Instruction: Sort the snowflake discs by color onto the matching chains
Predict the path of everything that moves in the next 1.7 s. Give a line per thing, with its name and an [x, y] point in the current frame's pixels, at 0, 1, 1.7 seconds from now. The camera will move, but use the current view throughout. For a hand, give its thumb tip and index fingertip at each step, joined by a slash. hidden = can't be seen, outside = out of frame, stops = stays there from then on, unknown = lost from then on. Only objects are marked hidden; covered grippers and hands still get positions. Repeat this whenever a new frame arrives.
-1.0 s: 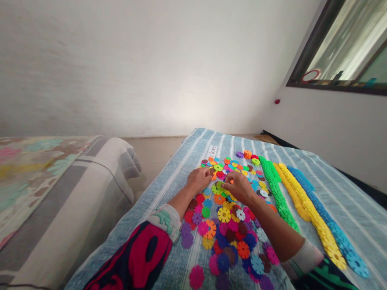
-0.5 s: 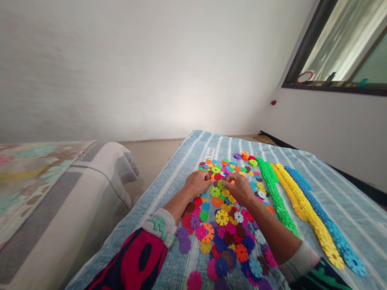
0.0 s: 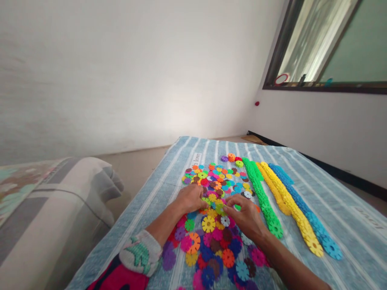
lime green snowflake disc: [220, 207] [225, 213] [228, 214]
lime green snowflake disc: [206, 205] [214, 201] [225, 209]
left hand: [206, 206]/[200, 203] [215, 197]/[210, 199] [228, 214]/[225, 211]

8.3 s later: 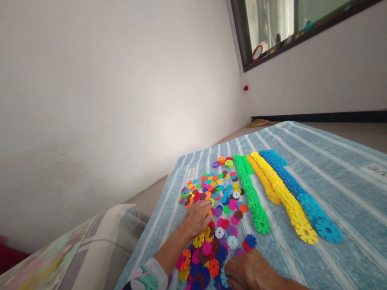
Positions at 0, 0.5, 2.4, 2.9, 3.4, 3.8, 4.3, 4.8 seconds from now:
lime green snowflake disc: hidden [210, 202] [228, 160] stops
small bunch of orange snowflake discs: hidden hidden hidden hidden [208, 194] [208, 195] [206, 193] [191, 198]
left hand: [211, 216]/[214, 211] [209, 207]/[206, 210] [226, 161]/[225, 159] [223, 161]/[221, 159] [206, 196]/[206, 193] [207, 201]/[208, 198] [206, 200]/[207, 193] [190, 206]/[189, 201]

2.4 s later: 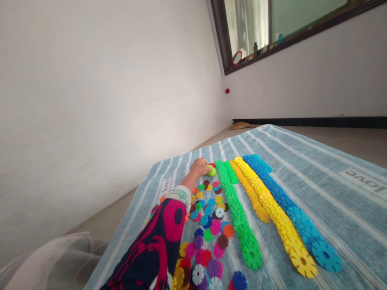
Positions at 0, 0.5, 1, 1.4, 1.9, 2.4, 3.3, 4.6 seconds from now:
small bunch of orange snowflake discs: hidden hidden [186, 216] [186, 218] [184, 215] [163, 226] [164, 215] [166, 228]
left hand: [209, 171]/[208, 168] [206, 171]/[203, 169] [184, 219]/[184, 215] [186, 227]/[187, 221] [184, 225]/[185, 214] [162, 236]/[161, 229] [168, 223]/[165, 220] [166, 239]/[171, 229]

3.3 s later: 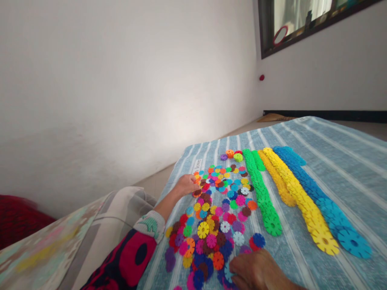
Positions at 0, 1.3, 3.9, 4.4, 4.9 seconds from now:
small bunch of orange snowflake discs: [197, 180] [199, 190] [229, 151] [230, 150] [230, 153]
left hand: [200, 188]/[197, 185] [198, 198]/[201, 192] [229, 152]/[228, 148] [227, 154]/[227, 151] [211, 165]/[211, 161]

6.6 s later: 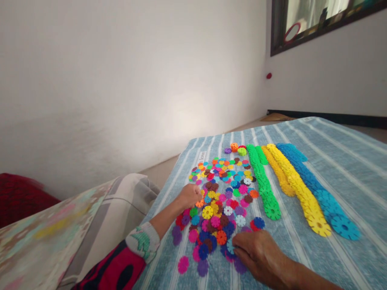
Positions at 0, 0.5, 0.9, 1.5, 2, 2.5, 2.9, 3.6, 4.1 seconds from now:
small bunch of orange snowflake discs: [200, 202] [210, 188] [205, 199] [205, 198] [204, 188] [227, 181] [228, 182] [236, 212] [236, 212]
left hand: [200, 199]/[198, 200] [211, 187]/[211, 188] [203, 200]/[205, 200] [205, 203]/[203, 197] [202, 189]/[204, 189] [224, 182]/[226, 184] [226, 182]/[231, 180] [238, 211]/[242, 210] [236, 220]/[241, 214]
right hand: [238, 250]/[242, 259] [238, 250]/[242, 258] [238, 251]/[242, 259] [237, 251]/[240, 255] [238, 252]/[240, 256] [237, 253]/[239, 255] [236, 253]/[239, 254] [238, 210]/[242, 222] [239, 212]/[240, 226]

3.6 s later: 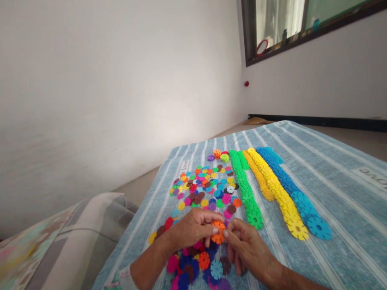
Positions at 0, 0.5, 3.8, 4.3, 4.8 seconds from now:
small bunch of orange snowflake discs: [218, 232] [218, 232] [215, 150] stops
left hand: [220, 230]/[226, 227] [219, 241]/[225, 232] [213, 154]/[213, 147] [187, 182]/[188, 175] unknown

